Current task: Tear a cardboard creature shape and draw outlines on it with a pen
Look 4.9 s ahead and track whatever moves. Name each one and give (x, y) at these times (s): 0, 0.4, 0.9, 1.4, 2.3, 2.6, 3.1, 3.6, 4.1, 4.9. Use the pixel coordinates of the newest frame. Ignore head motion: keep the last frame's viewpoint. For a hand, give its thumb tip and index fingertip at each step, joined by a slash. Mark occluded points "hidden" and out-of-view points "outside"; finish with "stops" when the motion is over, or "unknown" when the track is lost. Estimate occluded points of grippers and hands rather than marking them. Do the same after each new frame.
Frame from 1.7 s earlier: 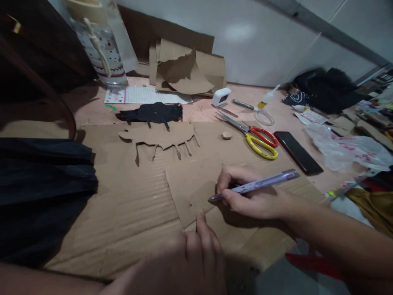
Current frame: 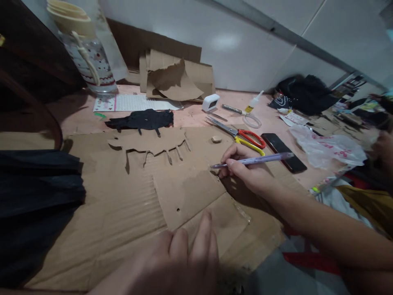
purple pen: (252, 161) (247, 157) (246, 156) (246, 154) (247, 154) (256, 138) (240, 123) (242, 127) stops
left hand: (195, 248)/(207, 227) (195, 250)/(208, 228) (195, 245)/(208, 227) (194, 245)/(208, 226) (190, 251)/(207, 229) (214, 277)/(209, 228) (204, 266)/(207, 228) (188, 252)/(205, 230) (196, 256)/(205, 229) (206, 270)/(206, 228)
right hand: (222, 160)/(224, 162) (220, 160)/(223, 163) (221, 160)/(224, 164) (221, 157)/(225, 161) (223, 155)/(228, 161) (258, 124)/(241, 129) (252, 83)/(246, 121) (258, 90)/(248, 130) (255, 95)/(250, 130) (251, 100)/(249, 131)

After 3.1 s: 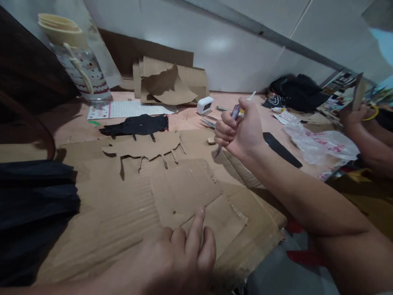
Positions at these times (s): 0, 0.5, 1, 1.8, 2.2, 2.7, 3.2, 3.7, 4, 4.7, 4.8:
purple pen: (231, 125) (233, 128) (234, 128) (234, 128) (234, 129) (242, 137) (243, 153) (237, 153) (237, 154) (246, 149) (245, 151)
left hand: (203, 270)/(204, 231) (186, 257)/(203, 233) (194, 260)/(203, 232) (204, 274)/(203, 231) (217, 280)/(204, 232) (196, 269)/(206, 232) (186, 252)/(201, 234) (188, 253)/(201, 235) (192, 253)/(201, 233) (192, 243)/(201, 232) (192, 244)/(201, 233)
right hand: (239, 86)/(237, 123) (245, 93)/(240, 131) (242, 97)/(242, 131) (240, 103)/(240, 132) (241, 102)/(242, 132) (239, 103)/(226, 128) (210, 164)/(211, 158) (208, 164)/(213, 164) (208, 165)/(213, 165) (209, 156)/(213, 158) (209, 159)/(209, 159)

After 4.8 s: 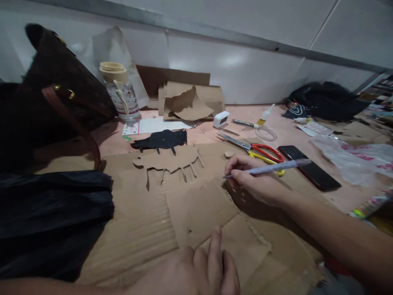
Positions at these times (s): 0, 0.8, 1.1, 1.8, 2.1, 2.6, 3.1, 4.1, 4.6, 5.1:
purple pen: (268, 169) (257, 171) (257, 170) (265, 159) (259, 169) (257, 166) (258, 166) (262, 171) (256, 165) (267, 169)
black pleated umbrella fabric: (50, 220) (50, 220) (50, 220) (50, 220) (50, 220) (50, 220) (50, 220) (50, 220) outside (104, 206)
left hand: (212, 267)/(221, 255) (210, 266)/(223, 255) (209, 265)/(220, 255) (228, 287)/(220, 255) outside/(224, 256) (212, 260)/(221, 256) (211, 263)/(219, 253) (200, 275)/(222, 258) (8, 204)/(44, 187) unknown
right hand: (228, 176)/(229, 175) (225, 179)/(230, 180) (225, 182)/(230, 182) (242, 151)/(230, 173) (221, 174)/(226, 177) (219, 168)/(228, 179) (219, 167)/(227, 178) (221, 175)/(230, 176) (217, 167)/(222, 171) (223, 169)/(228, 172)

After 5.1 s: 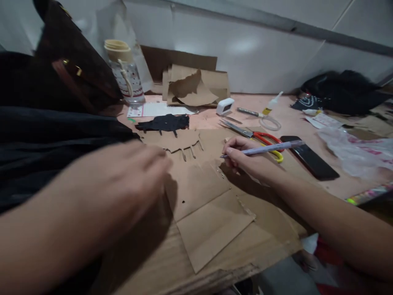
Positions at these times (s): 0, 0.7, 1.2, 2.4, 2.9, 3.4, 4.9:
purple pen: (263, 149) (253, 151) (252, 153) (255, 154) (211, 177) (211, 177) (253, 157)
right hand: (221, 149)/(226, 153) (215, 156)/(224, 162) (215, 159)/(225, 164) (216, 158)/(222, 164) (273, 132)/(264, 121) (225, 173)/(207, 168) (217, 161)/(219, 158)

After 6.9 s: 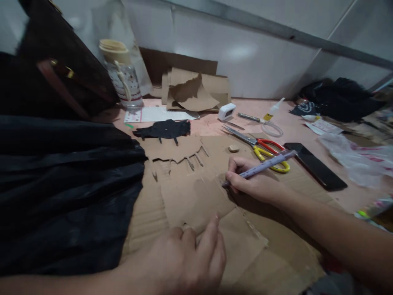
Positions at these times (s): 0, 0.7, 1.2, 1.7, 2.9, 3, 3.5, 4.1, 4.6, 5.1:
purple pen: (260, 168) (260, 168) (259, 166) (259, 166) (241, 155) (241, 155) (240, 196) (244, 201) (241, 193) (274, 174)
small beige eraser: (233, 147) (233, 147) (233, 147) (233, 147) (231, 147) (231, 147) (215, 186) (218, 192) (218, 182) (227, 160)
left hand: (199, 248)/(215, 233) (204, 249)/(216, 234) (198, 253)/(216, 232) (199, 255)/(217, 233) (206, 263)/(214, 224) (205, 262)/(213, 223) (210, 261)/(215, 220) (215, 272)/(217, 224) (204, 266)/(214, 226) (204, 261)/(216, 225)
right hand: (223, 176)/(233, 178) (222, 177)/(233, 178) (223, 177)/(233, 178) (223, 176)/(233, 177) (229, 150)/(227, 146) (228, 150)/(228, 148) (223, 196)/(218, 197) (225, 200)/(217, 201) (224, 187)/(219, 191) (238, 158)/(223, 171)

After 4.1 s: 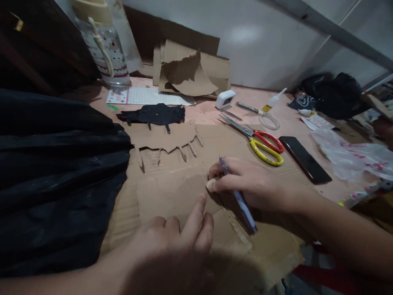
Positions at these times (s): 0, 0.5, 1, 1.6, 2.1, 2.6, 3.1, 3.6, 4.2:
purple pen: (238, 195) (235, 187) (272, 169) (254, 159) (253, 162) (252, 164) (252, 165) (253, 165) (255, 162)
small beige eraser: (211, 185) (212, 175) (223, 152) (217, 152) stops
left hand: (203, 262)/(208, 217) (193, 257)/(205, 218) (193, 253)/(206, 217) (196, 252)/(205, 218) (193, 248)/(206, 218) stops
right hand: (218, 193)/(210, 194) (218, 180)/(213, 184) (236, 150)/(218, 164) (213, 169)/(221, 172) (210, 171)/(219, 173) (212, 177)/(220, 177) (213, 177)/(222, 178) (213, 178)/(221, 178) (214, 173)/(222, 175)

